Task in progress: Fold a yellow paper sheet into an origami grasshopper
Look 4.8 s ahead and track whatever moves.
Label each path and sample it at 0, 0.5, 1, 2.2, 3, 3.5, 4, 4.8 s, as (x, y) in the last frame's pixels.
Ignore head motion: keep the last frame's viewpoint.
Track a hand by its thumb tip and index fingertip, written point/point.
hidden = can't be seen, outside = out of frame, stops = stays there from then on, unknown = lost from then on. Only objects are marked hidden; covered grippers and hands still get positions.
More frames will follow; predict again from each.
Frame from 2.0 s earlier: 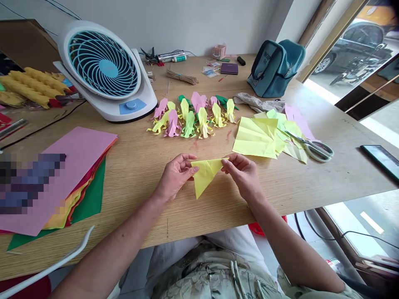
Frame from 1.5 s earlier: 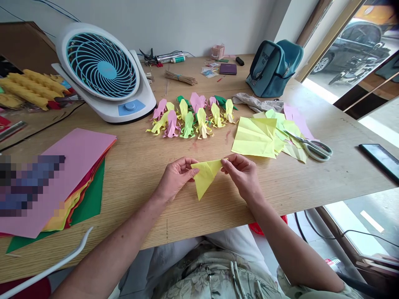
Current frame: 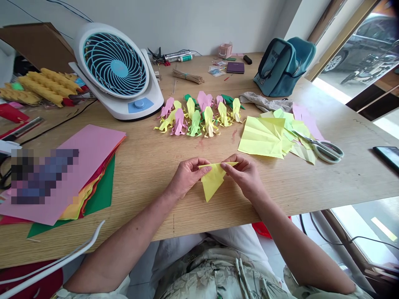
folded yellow paper: (213, 178) (213, 178) (210, 180) (213, 164) (211, 168) (215, 174) (214, 171) (215, 170)
left hand: (215, 168)/(211, 168) (215, 169)/(209, 170) (213, 168)/(207, 170) (201, 165)/(202, 157) (198, 161)/(198, 163) (206, 167)/(206, 168) (202, 164)/(200, 165) (202, 164)/(198, 165)
right hand: (221, 165)/(225, 168) (222, 161)/(224, 167) (226, 160)/(224, 168) (227, 165)/(225, 168) (221, 168)/(219, 168) (211, 168)/(219, 168) (221, 163)/(220, 165) (225, 161)/(223, 170)

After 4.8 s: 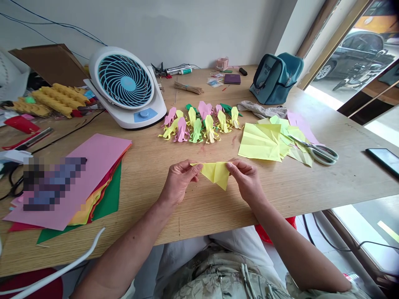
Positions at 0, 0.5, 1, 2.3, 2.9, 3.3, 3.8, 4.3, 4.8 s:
folded yellow paper: (218, 173) (217, 173) (218, 174) (220, 187) (223, 190) stops
left hand: (206, 167)/(202, 169) (203, 164)/(205, 168) (204, 166)/(205, 166) (208, 181)/(221, 178) (212, 181)/(226, 178) (213, 180)/(225, 178) (224, 177)/(225, 174) (226, 178)/(224, 175) (228, 175)/(226, 173)
right hand: (227, 164)/(226, 173) (227, 164)/(227, 173) (226, 164)/(226, 173) (221, 175)/(221, 172) (236, 188)/(222, 186) (239, 190)/(221, 185) (240, 196)/(222, 189) (243, 207)/(224, 199) (251, 220)/(231, 216)

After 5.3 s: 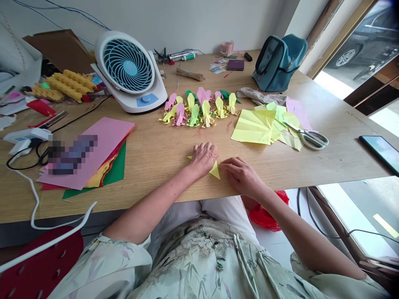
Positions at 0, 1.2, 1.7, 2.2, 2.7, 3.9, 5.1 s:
folded yellow paper: (212, 167) (211, 168) (211, 168) (209, 167) (207, 163) (206, 161) (197, 135)
left hand: (218, 154)/(215, 154) (221, 149)/(222, 135) (224, 150)/(221, 135) (218, 144)/(216, 131) (199, 141)/(194, 130) (192, 139)/(185, 125) (190, 128)/(193, 124)
right hand: (227, 171)/(216, 168) (221, 196)/(214, 180) (217, 191)/(211, 177) (214, 177)/(212, 165) (214, 178)/(210, 166) (217, 169)/(215, 158) (204, 129)/(204, 130)

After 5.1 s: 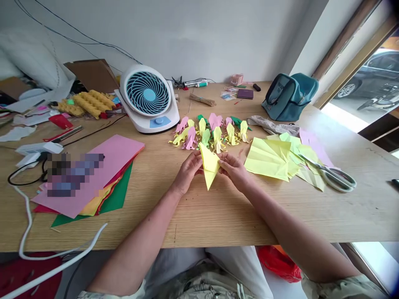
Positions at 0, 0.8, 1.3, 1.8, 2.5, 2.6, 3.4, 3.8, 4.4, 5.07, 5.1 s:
folded yellow paper: (209, 165) (209, 168) (212, 180) (213, 193) (215, 216) stops
left hand: (204, 158)/(206, 152) (204, 166)/(202, 146) (205, 166)/(207, 160) (205, 176)/(208, 177) (213, 212)/(214, 203) (215, 220)/(216, 206) (219, 215)/(217, 207) (218, 217)/(218, 208) (222, 211)/(221, 206) (212, 205)/(213, 209) (212, 205)/(213, 209)
right hand: (218, 160)/(217, 159) (218, 162)/(218, 162) (217, 167)/(215, 167) (216, 178)/(216, 178) (220, 202)/(217, 204) (222, 205)/(218, 206) (231, 209)/(222, 209) (227, 207)/(228, 210) (234, 206)/(228, 204) (224, 212)/(221, 208) (222, 212)/(221, 208)

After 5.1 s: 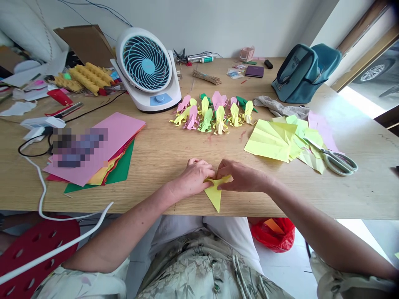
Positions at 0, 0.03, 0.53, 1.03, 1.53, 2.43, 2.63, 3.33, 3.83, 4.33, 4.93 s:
left hand: (210, 181)/(210, 185) (210, 181)/(211, 185) (205, 178)/(205, 179) (200, 179)/(204, 181) (195, 175)/(195, 178) (195, 175)/(193, 176) (195, 174)/(192, 176) (190, 173)/(194, 173) (191, 192)/(203, 182) (192, 193)/(204, 183) (203, 197)/(209, 180)
right hand: (220, 188)/(218, 184) (219, 188)/(218, 185) (221, 186)/(223, 185) (219, 189)/(219, 189) (219, 186)/(219, 190) (220, 179)/(225, 185) (220, 179)/(225, 184) (220, 179)/(223, 183) (220, 179)/(222, 183) (221, 179)/(223, 183) (223, 177)/(226, 183)

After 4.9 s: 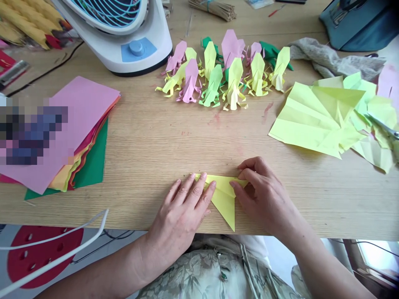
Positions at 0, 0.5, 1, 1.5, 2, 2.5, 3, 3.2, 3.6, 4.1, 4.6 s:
left hand: (207, 206)/(216, 184) (212, 209)/(218, 184) (218, 215)/(218, 184) (225, 228)/(216, 184) (235, 241)/(220, 186) (235, 244)/(228, 189) (235, 244)/(230, 191) (232, 242)/(231, 191) (229, 242)/(236, 194) (228, 241)/(239, 194) (226, 238)/(238, 194)
right hand: (237, 181)/(241, 191) (240, 178)/(245, 189) (241, 178)/(245, 186) (242, 179)/(246, 187) (243, 178)/(248, 188) (246, 175)/(250, 186) (251, 210)/(238, 195) (247, 211)/(236, 194) (240, 213)/(233, 192) (243, 211)/(241, 187) (238, 208)/(237, 181)

